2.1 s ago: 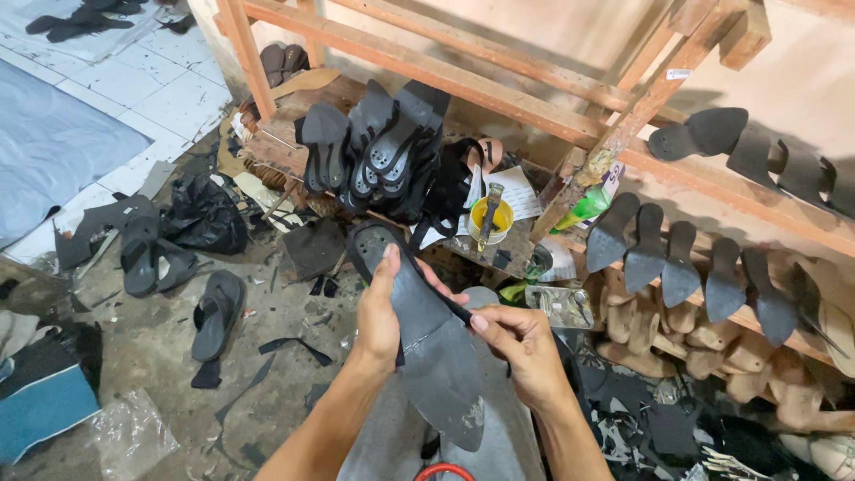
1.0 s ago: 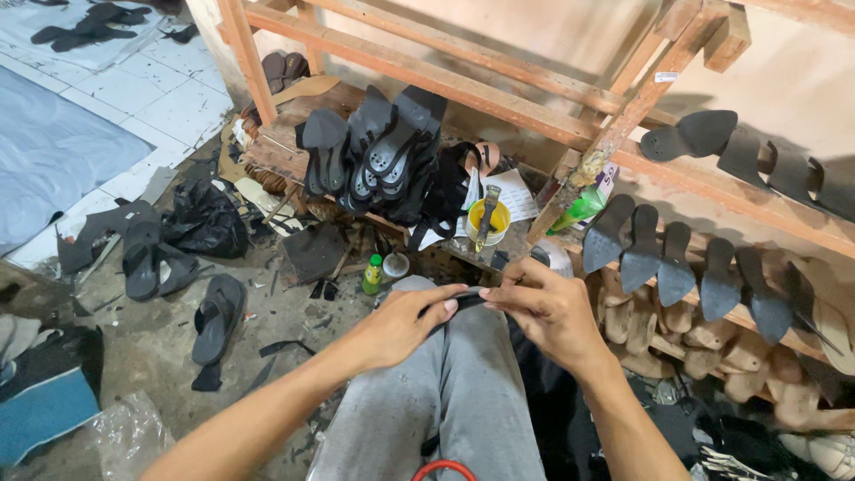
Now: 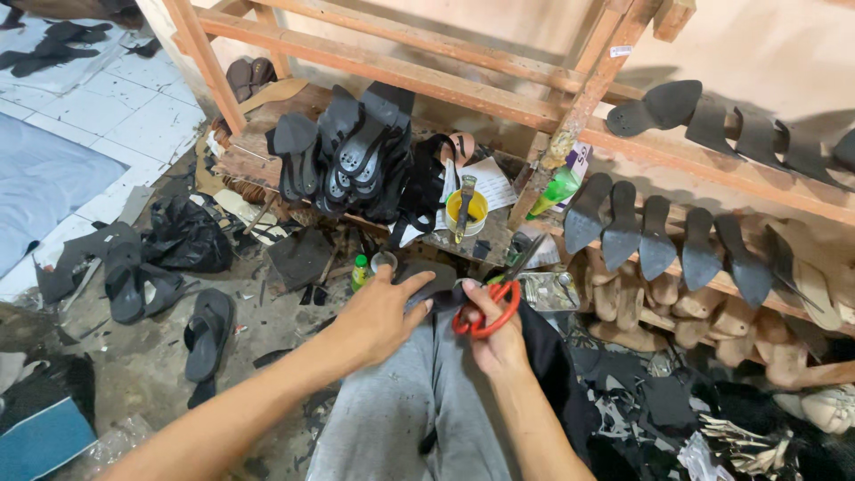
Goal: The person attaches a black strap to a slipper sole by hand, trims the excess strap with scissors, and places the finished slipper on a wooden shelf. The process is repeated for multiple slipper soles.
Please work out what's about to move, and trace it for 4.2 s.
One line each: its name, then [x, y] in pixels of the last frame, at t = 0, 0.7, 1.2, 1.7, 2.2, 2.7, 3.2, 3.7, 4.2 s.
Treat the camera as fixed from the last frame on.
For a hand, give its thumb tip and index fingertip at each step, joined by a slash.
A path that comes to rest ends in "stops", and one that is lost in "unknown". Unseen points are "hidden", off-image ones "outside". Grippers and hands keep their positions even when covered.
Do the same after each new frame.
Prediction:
black pointed slipper sole with edge trim: [425, 281] [367, 317] [367, 319] [369, 324] [355, 340] [354, 344] [356, 333] [387, 327] [420, 319]
red-handled scissors: [500, 294] [466, 375] [460, 367] [466, 374] [451, 370] [441, 355] [459, 404] hidden hidden
long black strap: [456, 293] [432, 286] [418, 292] [423, 309] [419, 315] [415, 303] [433, 318] stops
left hand: [423, 305]/[424, 274] [400, 288]/[405, 300] [405, 294]/[405, 280] [410, 295]/[409, 282] [396, 314]/[405, 303] [396, 319]/[402, 319] [371, 317]/[389, 298] [376, 303]/[399, 286] [400, 318]/[416, 295]
right hand: [475, 283]/[486, 289] [469, 377]/[461, 405] [453, 380]/[466, 399] [452, 388]/[471, 401] [437, 394]/[461, 370] [425, 383]/[458, 361] [461, 431]/[465, 435] [430, 395]/[427, 383] [420, 319]/[428, 313]

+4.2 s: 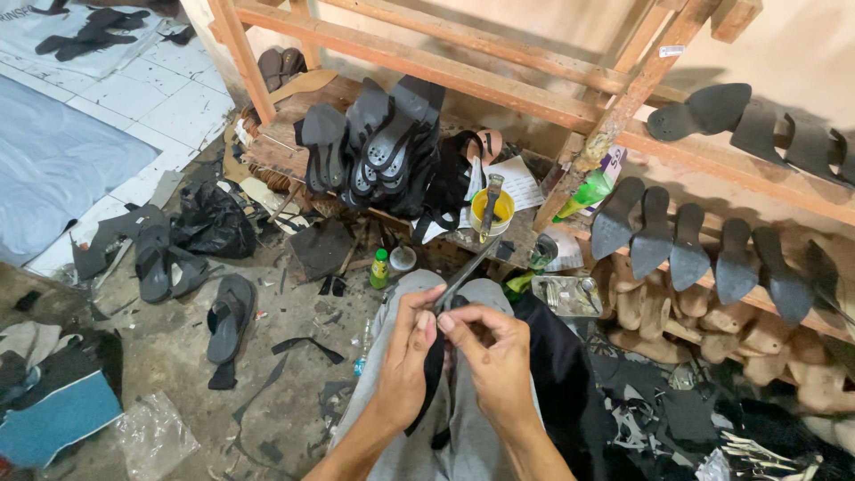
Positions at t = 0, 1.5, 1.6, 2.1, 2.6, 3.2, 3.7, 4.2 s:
black pointed slipper sole with edge trim: [442, 318] [419, 277] [417, 277] [419, 263] [359, 246] [424, 368] [423, 339] [406, 314]
left hand: [423, 316]/[440, 293] [402, 280]/[411, 263] [400, 276]/[406, 256] [400, 263]/[409, 256] [338, 255]/[344, 238] [434, 324]/[445, 313] [420, 280]/[423, 267] [388, 254]/[393, 245]
right hand: [442, 318]/[451, 312] [440, 269]/[434, 252] [432, 271]/[431, 251] [435, 276]/[438, 252] [441, 312]/[427, 312] [463, 266]/[461, 276] [443, 268]/[435, 252] [428, 308]/[422, 306]

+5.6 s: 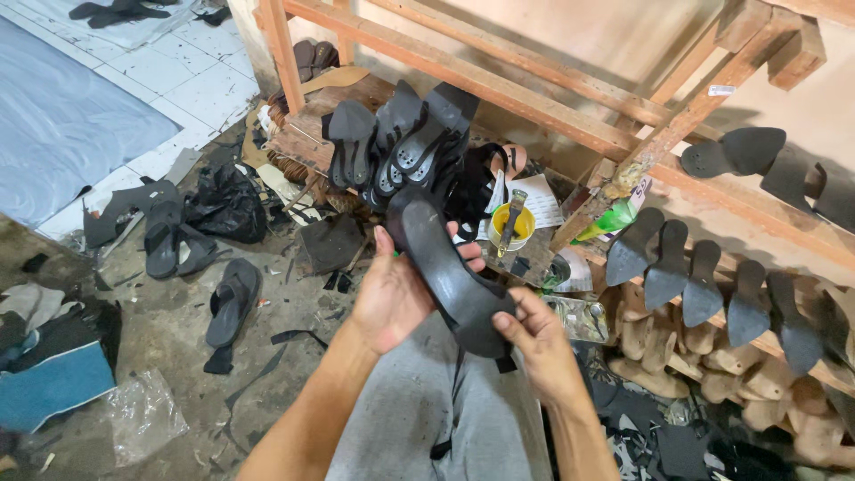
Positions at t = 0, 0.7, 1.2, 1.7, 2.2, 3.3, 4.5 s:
black pointed slipper sole with edge trim: [448, 274] [452, 275] [437, 252] [397, 258] [442, 320] [425, 271] [443, 287]
left hand: [387, 231]/[456, 242] [448, 263]/[452, 247] [429, 245]/[428, 228] [413, 285]/[392, 260] [443, 290]/[444, 305] [401, 249]/[419, 250] [436, 267]/[433, 228]
right hand: [491, 318]/[488, 302] [494, 257]/[477, 277] [456, 285]/[442, 299] [489, 281]/[477, 294] [492, 246]/[486, 255] [457, 299]/[449, 305] [465, 282]/[464, 274]

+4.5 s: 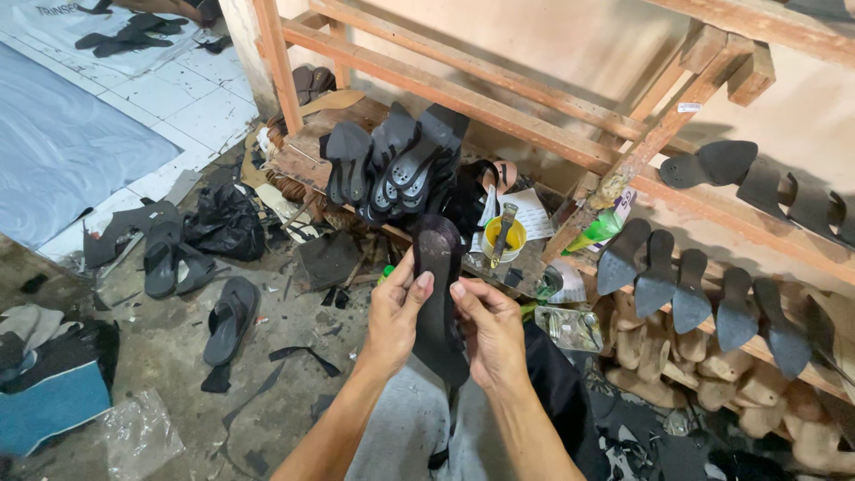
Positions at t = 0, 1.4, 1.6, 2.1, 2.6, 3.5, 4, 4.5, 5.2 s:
black pointed slipper sole with edge trim: [438, 297] [445, 274] [447, 282] [426, 290] [400, 269] [432, 284] [438, 286] [427, 274] [368, 183]
left hand: [431, 276]/[427, 240] [444, 269]/[438, 238] [450, 280]/[441, 248] [391, 269]/[410, 266] [366, 253]/[417, 265] [409, 271]/[424, 284] [422, 266]/[427, 280] [405, 254]/[420, 272] [354, 220]/[344, 204]
right hand: [459, 291]/[458, 283] [471, 295]/[468, 287] [471, 285]/[468, 282] [459, 312]/[445, 311] [437, 327]/[434, 316] [442, 295]/[448, 320] [471, 282]/[456, 300] [440, 299]/[441, 310] [481, 314]/[479, 300]

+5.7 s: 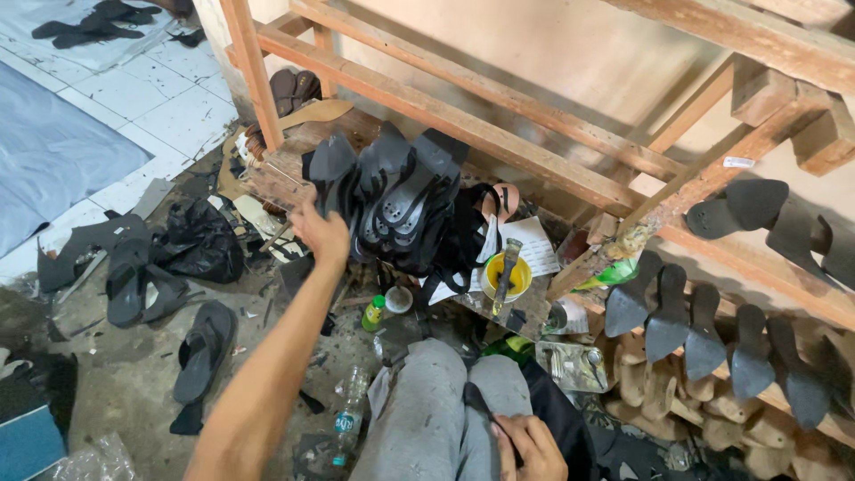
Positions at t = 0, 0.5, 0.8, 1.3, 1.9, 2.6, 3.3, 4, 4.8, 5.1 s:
long black strap: [484, 408] [602, 341] [691, 361] [733, 428] [718, 399] [714, 454] [607, 432] [602, 399] [615, 427] [632, 433]
black pointed slipper sole: hidden hidden outside outside outside outside [494, 356] [424, 325] [413, 305] [414, 307]
left hand: [340, 203]/[327, 178] [519, 372]/[530, 369] [505, 382]/[502, 380] [599, 369]/[614, 329] [729, 249]/[742, 202] outside [477, 334]/[459, 288] [399, 285]/[407, 271] [390, 274]/[402, 253] [391, 267]/[402, 257]
right hand: [500, 428]/[502, 414] [663, 335]/[663, 328] outside outside [798, 345]/[786, 344] [766, 400]/[747, 393] [588, 402]/[569, 380] [644, 344]/[651, 345] [657, 343]/[681, 348] [674, 338]/[696, 329]

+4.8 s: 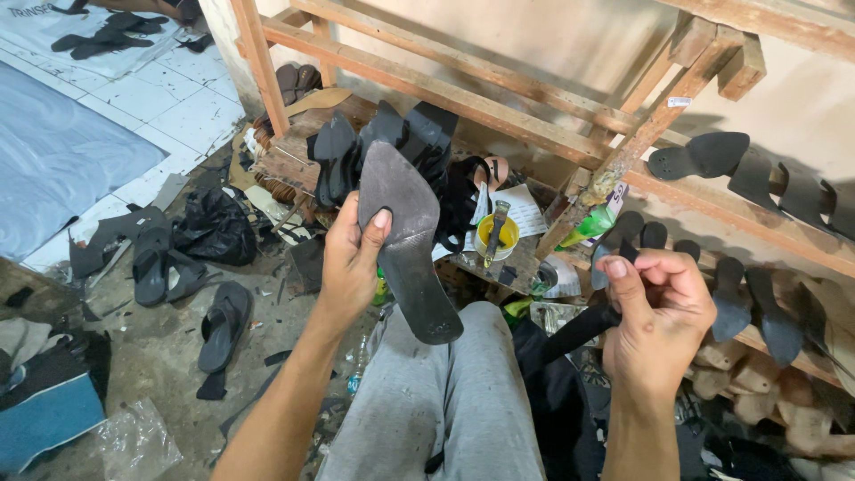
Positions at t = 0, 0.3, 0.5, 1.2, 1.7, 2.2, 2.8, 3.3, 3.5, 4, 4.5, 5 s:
long black strap: [577, 330] [590, 331] [605, 316] [613, 338] [551, 359] [532, 308] [524, 303] [504, 302] [479, 330] [463, 337] [463, 336] [471, 324]
black pointed slipper sole: [406, 244] [408, 250] [410, 258] [414, 283] [402, 274] [410, 282] [384, 285] [394, 297] [416, 309] [423, 307] stops
left hand: [384, 215]/[394, 199] [386, 212]/[395, 206] [385, 219]/[394, 215] [390, 245]/[399, 242] [390, 249]/[390, 238] [402, 263]/[405, 252] [361, 259]/[356, 254] [370, 270]/[372, 261] [395, 277]/[402, 267] [403, 277]/[405, 257] [402, 277]/[406, 260] [411, 288]/[411, 275]
right hand: [614, 262]/[634, 264] [627, 255]/[645, 245] [668, 244]/[673, 239] [689, 247]/[701, 237] [580, 282]/[583, 272] [533, 304]/[536, 293] [524, 306]/[526, 293] [501, 306]/[505, 291] [457, 316]/[459, 298] [440, 315]/[443, 297] [442, 313]/[443, 300] [446, 312]/[453, 305]

